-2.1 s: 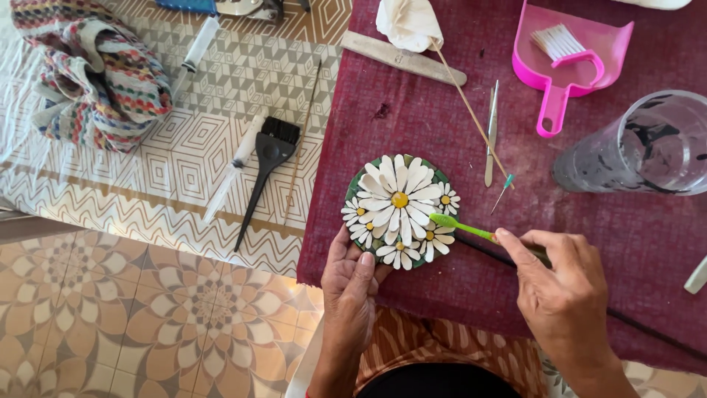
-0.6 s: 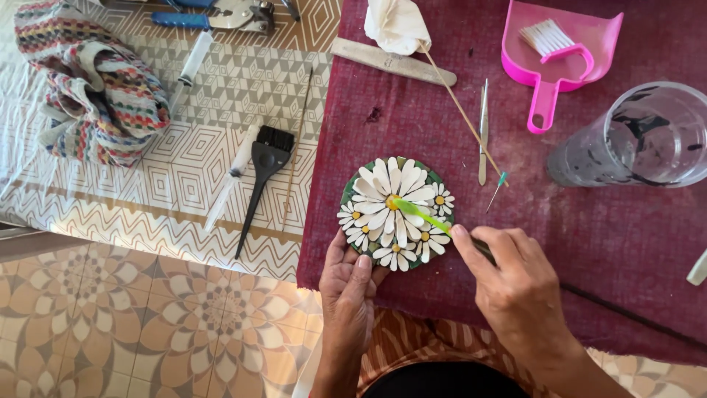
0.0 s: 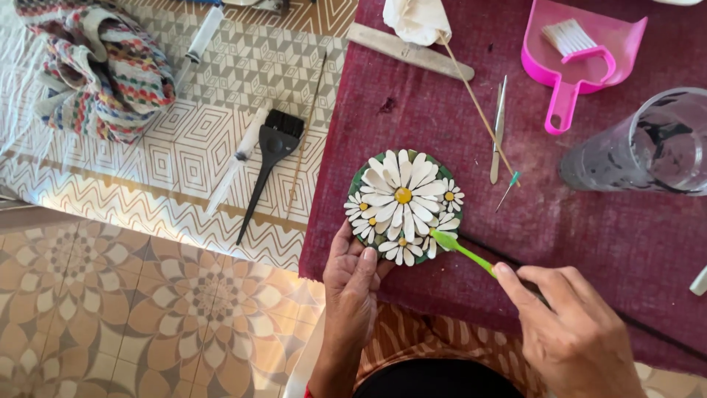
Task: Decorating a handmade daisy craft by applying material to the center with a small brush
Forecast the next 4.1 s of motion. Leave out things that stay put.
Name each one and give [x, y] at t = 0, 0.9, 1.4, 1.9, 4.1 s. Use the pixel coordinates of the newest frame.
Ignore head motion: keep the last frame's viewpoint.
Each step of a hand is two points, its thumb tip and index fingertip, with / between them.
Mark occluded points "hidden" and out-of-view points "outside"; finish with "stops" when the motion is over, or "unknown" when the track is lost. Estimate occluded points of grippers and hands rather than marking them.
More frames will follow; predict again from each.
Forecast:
round daisy mosaic on a black rod: [403, 206] [405, 207] [404, 205] [407, 205] [389, 280]
green toothbrush: [484, 264] [488, 275] [502, 285] [545, 271] [414, 82]
left hand: [371, 251]/[352, 218] [371, 251]/[353, 218] [370, 250]/[355, 214] [373, 249]/[356, 215] [311, 358]/[369, 304]
right hand: [545, 287]/[501, 264] [536, 295]/[502, 280] [540, 300]/[517, 290] [543, 290]/[563, 270] [418, 57]/[411, 48]

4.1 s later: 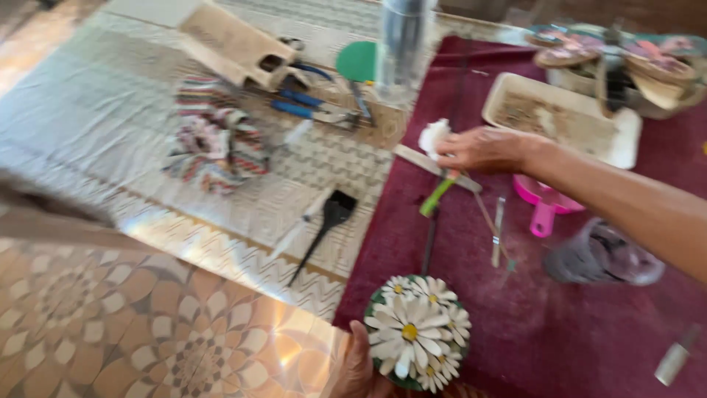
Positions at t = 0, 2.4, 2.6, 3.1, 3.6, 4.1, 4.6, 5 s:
round daisy mosaic on a black rod: [418, 332] [463, 269] [455, 267] [454, 271] [453, 272] [446, 273] [436, 273] [434, 272]
green toothbrush: [444, 187] hidden [570, 318] [515, 322] [512, 323] [517, 303] [482, 298] [473, 295]
left hand: [348, 391]/[397, 354] [412, 281]/[452, 261] [402, 281]/[454, 261] [397, 278]/[449, 263] [402, 275]/[448, 259] [440, 310]/[463, 272] [433, 319]/[440, 266] [427, 317]/[437, 263]
right hand: [448, 172]/[444, 165] [659, 338]/[667, 321] [580, 341]/[588, 328] [534, 327]/[530, 321] [536, 325]/[528, 318] [529, 308]/[526, 299] [498, 302]/[494, 291] [491, 298]/[485, 290]

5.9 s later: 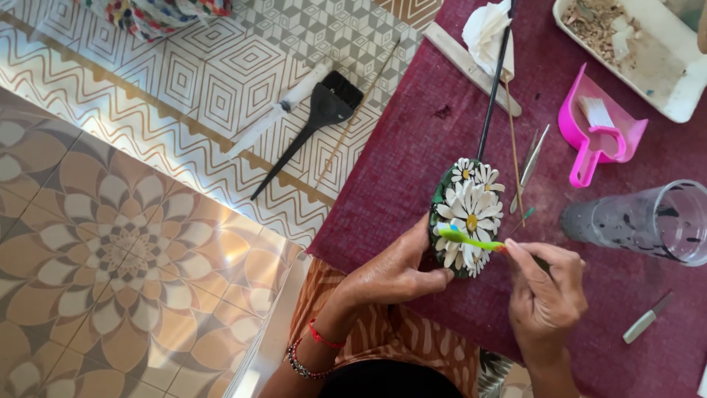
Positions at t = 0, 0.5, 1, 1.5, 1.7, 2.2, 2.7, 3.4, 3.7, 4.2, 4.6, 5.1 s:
green toothbrush: [490, 245] [497, 248] [508, 258] [520, 251] [522, 250] [522, 250] [522, 257] [534, 242] [522, 259] [521, 265] [517, 260] [514, 266]
right hand: [516, 253]/[513, 245] [511, 257]/[518, 246] [527, 266]/[525, 254] [553, 261]/[543, 248] [554, 254]/[541, 245] [563, 257]/[540, 247] [582, 256]/[546, 250] [591, 251]/[555, 240] [579, 253]/[543, 246] [586, 264]/[543, 252] [582, 269]/[536, 254] [573, 259]/[536, 246]

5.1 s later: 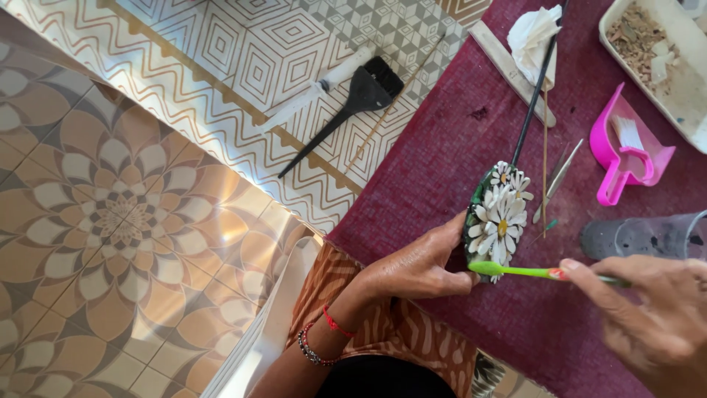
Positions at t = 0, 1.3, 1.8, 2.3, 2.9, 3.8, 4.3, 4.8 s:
green toothbrush: [546, 273] [549, 277] [509, 307] [522, 322] [502, 304] [497, 300] [502, 310] [506, 317]
left hand: [471, 278]/[503, 216] [472, 285]/[501, 211] [459, 282]/[501, 208] stops
right hand: [608, 273]/[573, 256] [611, 276]/[576, 266] [519, 319]/[524, 310] [532, 336]/[537, 327] [515, 320]/[519, 314] [509, 314]/[511, 308] [512, 319]/[517, 313] [513, 324]/[518, 320]

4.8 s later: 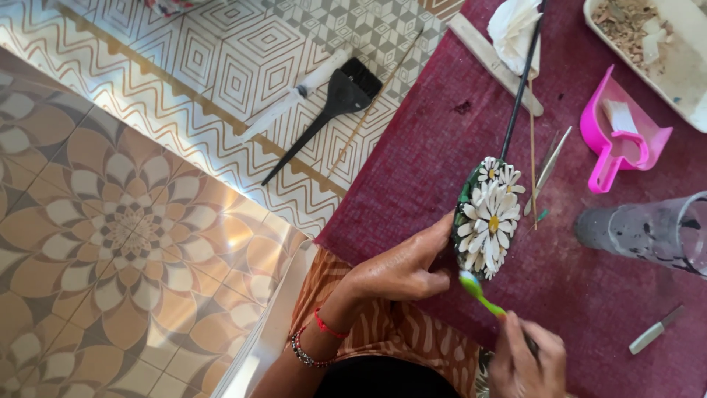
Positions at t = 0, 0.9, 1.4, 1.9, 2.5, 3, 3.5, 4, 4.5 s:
green toothbrush: [497, 311] [511, 314] [496, 302] [484, 290] [496, 298] [490, 294] [481, 290] [493, 296] [504, 309]
right hand: [505, 317]/[509, 313] [515, 322]/[523, 318] [508, 307]/[510, 301] [502, 301]/[502, 294] [509, 308]/[514, 301] [504, 305]/[506, 299] [501, 302]/[502, 294] [505, 304]/[511, 298] [516, 317]/[520, 312]

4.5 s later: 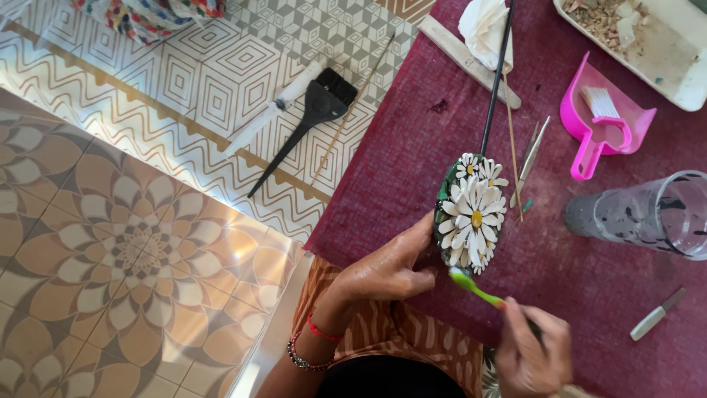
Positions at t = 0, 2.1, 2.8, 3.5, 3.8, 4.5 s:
green toothbrush: [495, 301] [541, 232] [509, 257] [514, 253] [517, 255] [506, 244]
left hand: [432, 276]/[464, 203] [461, 283]/[472, 200] [460, 277]/[461, 193] stops
right hand: [508, 308]/[510, 302] [585, 237]/[562, 220] [554, 252]/[530, 243] [565, 242]/[535, 236] [561, 246]/[538, 238] [531, 252]/[525, 246]

